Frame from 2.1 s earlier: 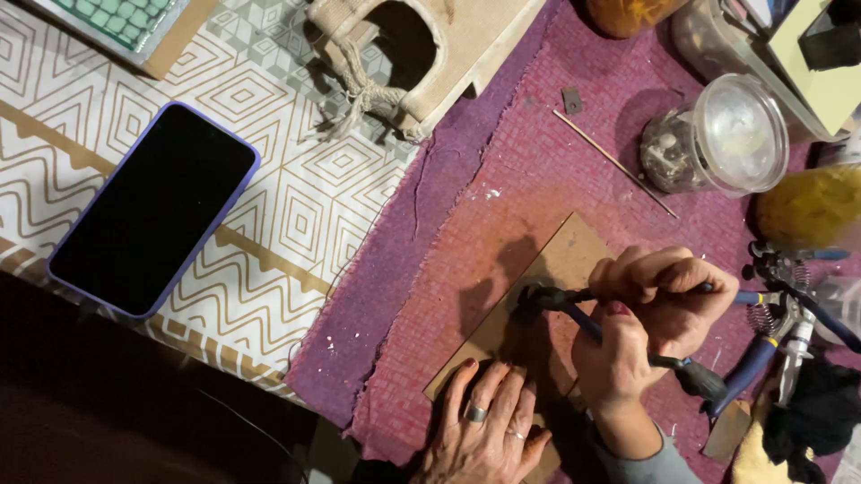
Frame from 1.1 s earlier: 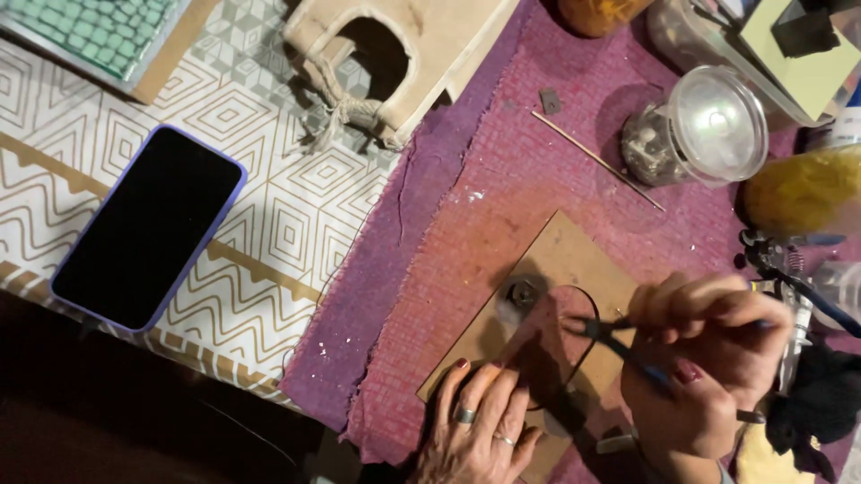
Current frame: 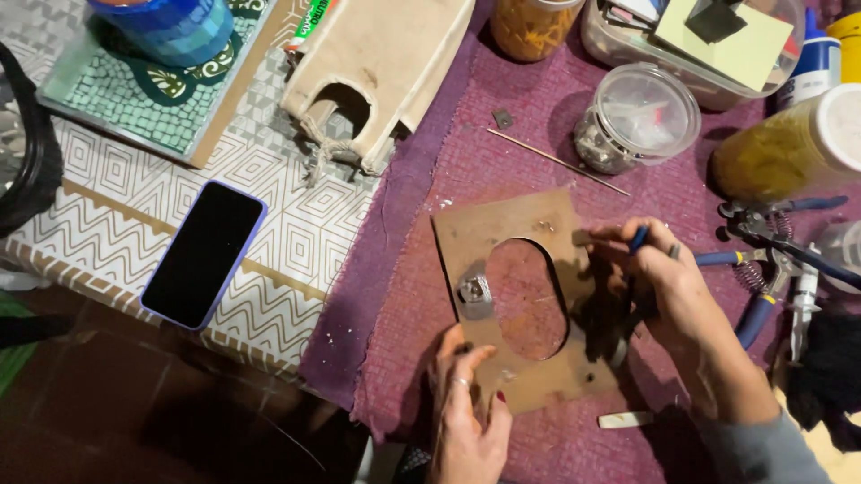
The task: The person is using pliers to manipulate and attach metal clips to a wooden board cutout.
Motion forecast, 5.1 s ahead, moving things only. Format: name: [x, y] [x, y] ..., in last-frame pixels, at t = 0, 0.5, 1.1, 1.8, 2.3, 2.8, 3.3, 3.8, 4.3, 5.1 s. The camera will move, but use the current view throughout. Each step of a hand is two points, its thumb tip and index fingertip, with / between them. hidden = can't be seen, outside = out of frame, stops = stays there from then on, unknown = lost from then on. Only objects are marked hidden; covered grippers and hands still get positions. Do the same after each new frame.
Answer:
blue-handled pliers: [632, 289] [606, 276] [558, 335] [553, 304] [563, 304] [542, 328] [506, 309] stops
wooden board with oval cutout: [526, 301] [533, 283] [541, 287] stops
left hand: [498, 404]/[492, 353] [534, 471]/[537, 418] [497, 380]/[499, 348] [516, 376]/[498, 334] [513, 379]/[501, 342] [477, 353]/[447, 302] [494, 374]/[447, 299] [493, 371]/[443, 298] [490, 369]/[444, 301] [488, 370]/[445, 307]
right hand: [636, 267]/[623, 237] [646, 261]/[656, 221] [617, 351]/[653, 324] [600, 277]/[625, 268] [615, 280]/[633, 267] [593, 335]/[622, 302] [538, 323]/[531, 280] [527, 339]/[508, 295] [525, 320]/[531, 313] [515, 340]/[492, 274]

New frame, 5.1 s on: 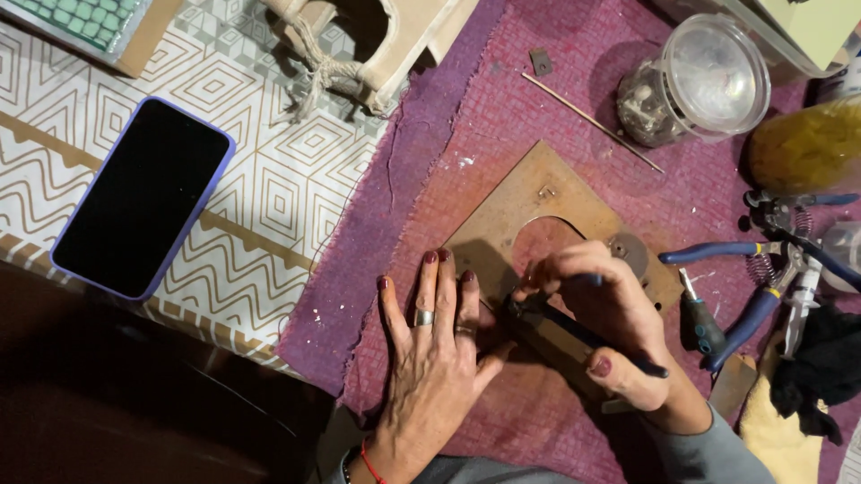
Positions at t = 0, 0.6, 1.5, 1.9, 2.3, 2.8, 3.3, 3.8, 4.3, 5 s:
blue-handled pliers: [572, 320] [575, 317] [573, 323] [577, 328] [596, 322] [615, 383] [625, 369] [685, 322] [717, 376] [675, 347]
wooden board with oval cutout: [560, 268] [560, 268] [560, 268] [560, 268] [560, 268] [560, 268] [551, 283] [499, 257] [558, 272] [559, 274]
left hand: [506, 360]/[466, 286] [508, 353]/[469, 277] [511, 354]/[469, 275] [506, 358]/[469, 276] [516, 344]/[465, 268] [498, 330]/[506, 233] [484, 353]/[526, 298] [512, 367]/[510, 321] [615, 403]/[602, 348] [592, 411]/[569, 385]
right hand: [589, 357]/[556, 266] [599, 335]/[572, 277] [573, 345]/[571, 310] [582, 341]/[573, 316] [659, 336]/[654, 302] [561, 386]/[587, 350] [567, 392]/[575, 368] [633, 328]/[665, 295] [787, 391]/[808, 376] [706, 352]/[744, 324]

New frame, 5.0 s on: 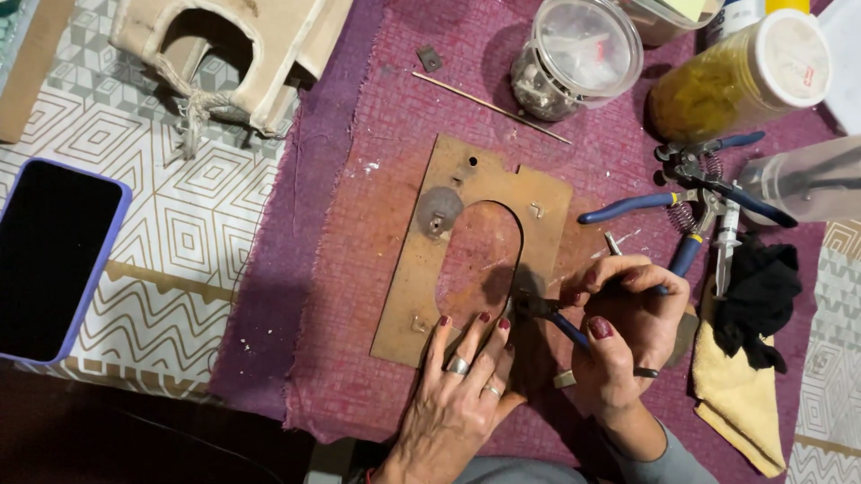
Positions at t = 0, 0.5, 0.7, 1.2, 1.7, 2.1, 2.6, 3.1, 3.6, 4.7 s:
blue-handled pliers: [572, 320] [565, 315] [559, 319] [566, 321] [568, 322] [556, 315] [563, 325] [556, 334] [630, 347] [587, 306]
wooden board with oval cutout: [478, 262] [478, 262] [478, 262] [478, 262] [478, 262] [478, 262] [478, 262] [478, 262] [478, 262] [461, 283]
left hand: [522, 395]/[500, 372] [526, 393]/[499, 374] [522, 390]/[507, 350] [520, 398]/[497, 380] [521, 396]/[506, 352] [517, 398]/[502, 374] [509, 394]/[493, 387] [505, 398]/[493, 385] [511, 391]/[502, 339] [527, 381]/[505, 349]
right hand: [597, 320]/[629, 287] [584, 316]/[623, 290] [574, 320]/[617, 301] [588, 349]/[622, 300] [598, 348]/[627, 283] [563, 324]/[613, 292] [556, 308]/[603, 301] [556, 337]/[602, 329] [711, 367]/[705, 342] [622, 310]/[667, 279]

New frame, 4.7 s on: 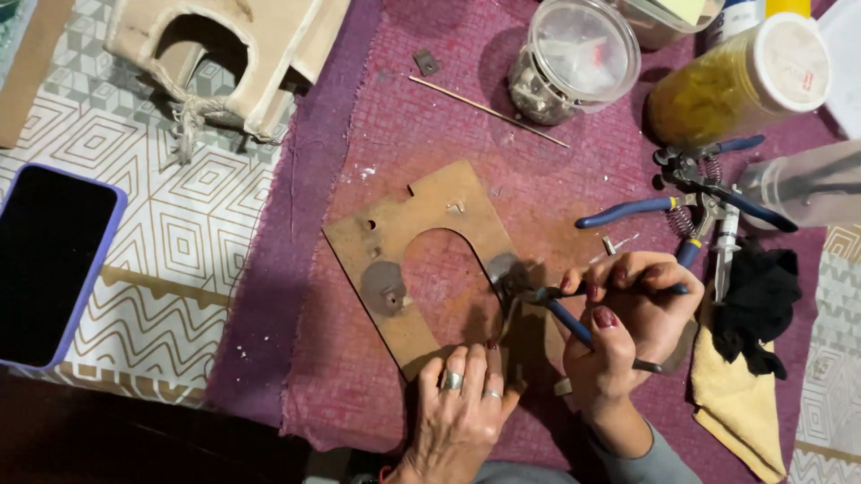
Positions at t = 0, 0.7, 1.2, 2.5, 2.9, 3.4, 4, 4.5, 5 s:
blue-handled pliers: [572, 309] [537, 292] [537, 296] [568, 277] [578, 261] [590, 324] [563, 365] [571, 361] [573, 349]
left hand: [518, 385]/[495, 353] [517, 381]/[495, 363] [517, 376]/[490, 353] [519, 377]/[491, 340] [519, 380]/[492, 342] [516, 381]/[490, 340] [490, 380]/[489, 354] [496, 386]/[490, 338] [507, 386]/[491, 341]
right hand: [606, 313]/[651, 281] [558, 303]/[602, 262] [542, 302]/[574, 265] [516, 289]/[500, 266] [522, 282]/[514, 261] [541, 346]/[526, 316] [517, 386]/[485, 317] [530, 364]/[527, 284] [536, 355]/[536, 275]

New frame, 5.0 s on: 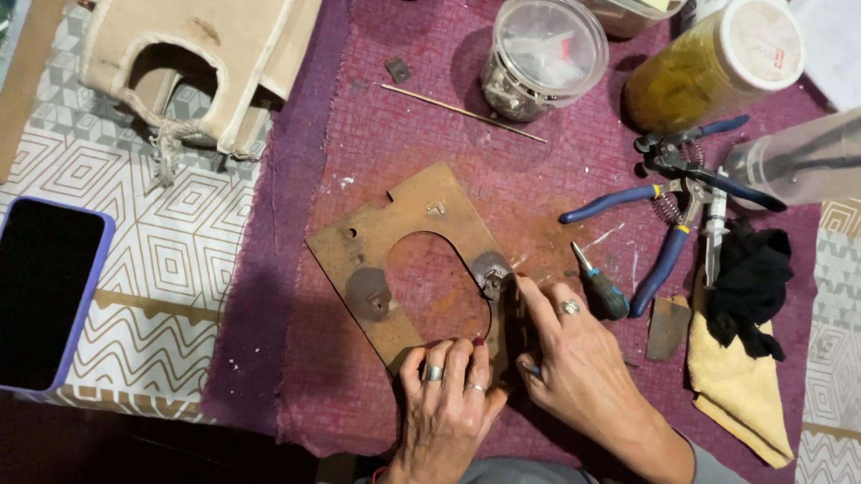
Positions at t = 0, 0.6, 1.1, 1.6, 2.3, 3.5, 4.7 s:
blue-handled pliers: [565, 347] [563, 367] [560, 323] [560, 332] [554, 335] [558, 341] [558, 343]
right hand: [530, 355]/[524, 275] [521, 376]/[510, 296] [532, 337]/[500, 266] [535, 355]/[511, 283] [508, 345]/[489, 272] [529, 358]/[506, 287] [522, 361]/[510, 287]

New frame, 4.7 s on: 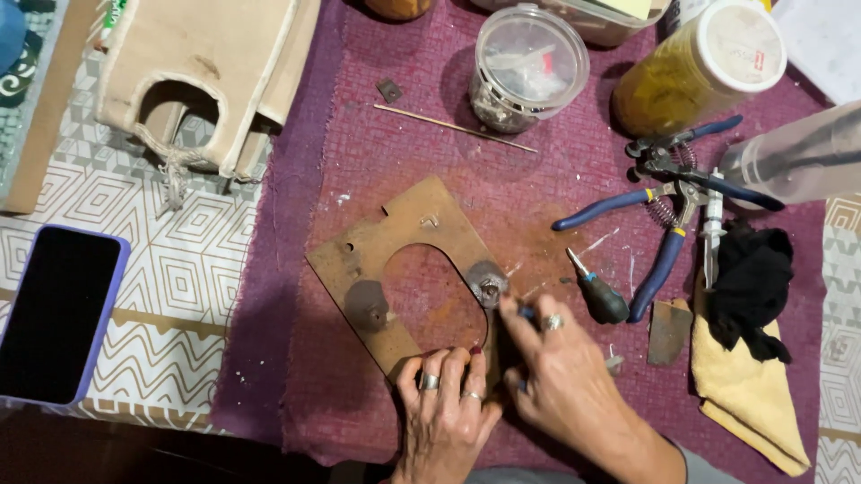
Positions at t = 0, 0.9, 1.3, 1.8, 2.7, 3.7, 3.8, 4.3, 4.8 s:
blue-handled pliers: [558, 350] [555, 341] [547, 353] [569, 296] [544, 314] [575, 320] stops
stubby black and teal screwdriver: [600, 296] [600, 296] [600, 296] [600, 296] [600, 296] [625, 261] [625, 259] [599, 290] [576, 316]
left hand: [493, 398]/[480, 351] [505, 392]/[482, 352] [495, 399]/[482, 355] [510, 392]/[481, 355] [504, 391]/[483, 361] [526, 390]/[497, 318] [526, 389]/[500, 316] [512, 405]/[502, 364] [506, 406]/[504, 370]
right hand: [522, 368]/[507, 295] [528, 355]/[507, 281] [504, 361]/[490, 300] [499, 309]/[510, 283] [499, 318]/[493, 301] [612, 290]/[627, 249] [622, 289]/[634, 243] [599, 308]/[598, 281] [570, 336]/[571, 319]

